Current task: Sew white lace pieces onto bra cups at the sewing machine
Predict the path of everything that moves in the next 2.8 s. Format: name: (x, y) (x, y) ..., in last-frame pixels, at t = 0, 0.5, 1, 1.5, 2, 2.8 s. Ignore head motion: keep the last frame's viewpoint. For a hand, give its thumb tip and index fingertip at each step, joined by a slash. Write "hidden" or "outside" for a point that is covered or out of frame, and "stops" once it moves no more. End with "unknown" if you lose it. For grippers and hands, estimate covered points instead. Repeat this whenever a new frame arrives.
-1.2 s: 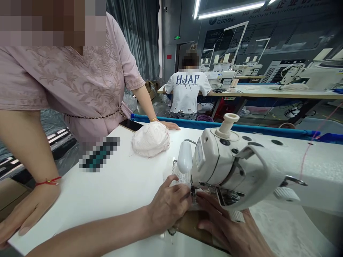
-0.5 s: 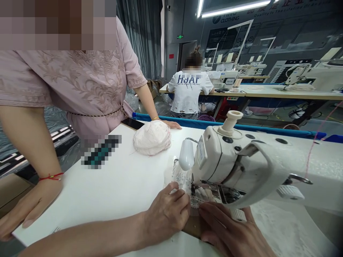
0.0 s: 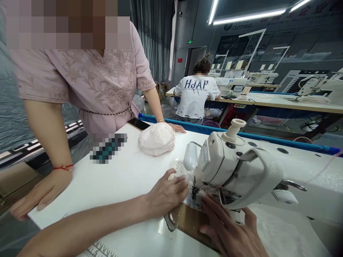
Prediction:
white lace bra cup piece: (185, 178) (169, 206) outside hidden outside (166, 200)
left hand: (185, 191)/(188, 188) outside/(167, 230) outside unknown
right hand: (204, 223)/(202, 203) outside/(177, 228) outside unknown

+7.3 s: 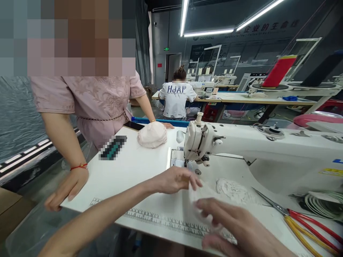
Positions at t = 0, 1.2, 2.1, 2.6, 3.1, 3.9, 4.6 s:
white lace bra cup piece: (206, 207) (188, 193) (189, 192) (188, 187) (187, 175) (190, 169) (188, 169)
left hand: (187, 184)/(192, 191) (189, 180)/(179, 180) (185, 180)/(184, 183) (184, 177)/(183, 182) (183, 164)/(182, 171) (185, 169)/(186, 174) (183, 175)/(185, 179)
right hand: (212, 226)/(204, 208) (195, 178)/(192, 180) (191, 174)/(194, 179) unknown

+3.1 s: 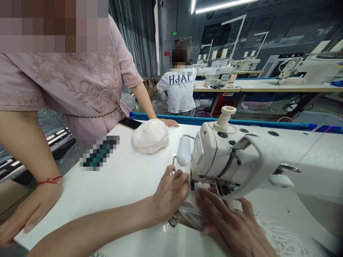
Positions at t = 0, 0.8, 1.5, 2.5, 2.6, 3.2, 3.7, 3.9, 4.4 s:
white lace bra cup piece: (193, 206) (197, 198) (194, 197) (188, 183) (187, 182) (184, 176) (170, 210) (166, 221) (163, 236)
left hand: (187, 186)/(185, 196) (190, 198)/(190, 207) (187, 208)/(190, 216) (190, 196)/(194, 193) (190, 197)/(194, 194) (185, 188)/(191, 187) (164, 243)/(159, 251) outside (192, 216)/(200, 203)
right hand: (204, 223)/(200, 199) (213, 223)/(201, 211) (217, 237)/(198, 225) (202, 223)/(198, 197) (203, 223)/(199, 198) (209, 210)/(204, 191) (213, 232)/(198, 223) outside/(192, 240) outside/(203, 247)

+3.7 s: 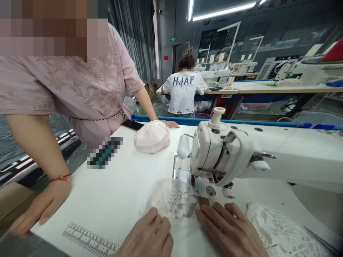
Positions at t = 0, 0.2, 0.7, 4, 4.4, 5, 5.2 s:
white lace bra cup piece: (171, 201) (169, 211) (166, 224) (169, 181) (157, 198) hidden hidden
left hand: (167, 229)/(163, 237) (170, 241)/(161, 252) (192, 207)/(199, 195) (188, 205)/(187, 202) (156, 235)/(154, 207) unknown
right hand: (211, 219)/(198, 213) (211, 246)/(192, 227) (218, 243)/(202, 232) unknown

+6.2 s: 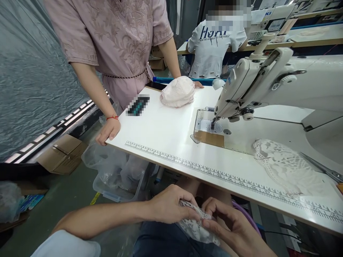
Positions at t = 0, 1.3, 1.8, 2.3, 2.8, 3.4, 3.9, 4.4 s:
white lace bra cup piece: (197, 224) (206, 236) (209, 244) (204, 237) (205, 236) (204, 232) (206, 225) (196, 179)
left hand: (201, 218)/(199, 217) (200, 232)/(189, 225) (196, 231)/(192, 227) (204, 234)/(197, 231) (207, 232)/(199, 229) (205, 234)/(199, 226) (204, 222)/(198, 217) (198, 159)/(195, 161)
right hand: (202, 222)/(209, 223) outside outside (214, 256)/(215, 256) (219, 234)/(223, 255) (209, 234)/(213, 241) (215, 225)/(221, 240) (204, 170)/(213, 183)

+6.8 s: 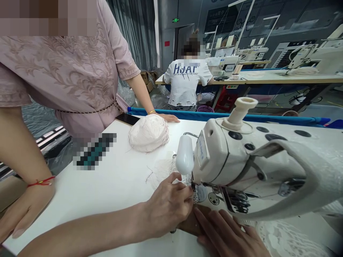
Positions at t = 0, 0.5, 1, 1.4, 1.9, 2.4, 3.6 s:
white lace bra cup piece: (167, 178) (167, 174) (179, 186) outside hidden outside (192, 201)
left hand: (188, 198)/(186, 204) (189, 194)/(185, 202) (185, 178)/(182, 178) outside unknown

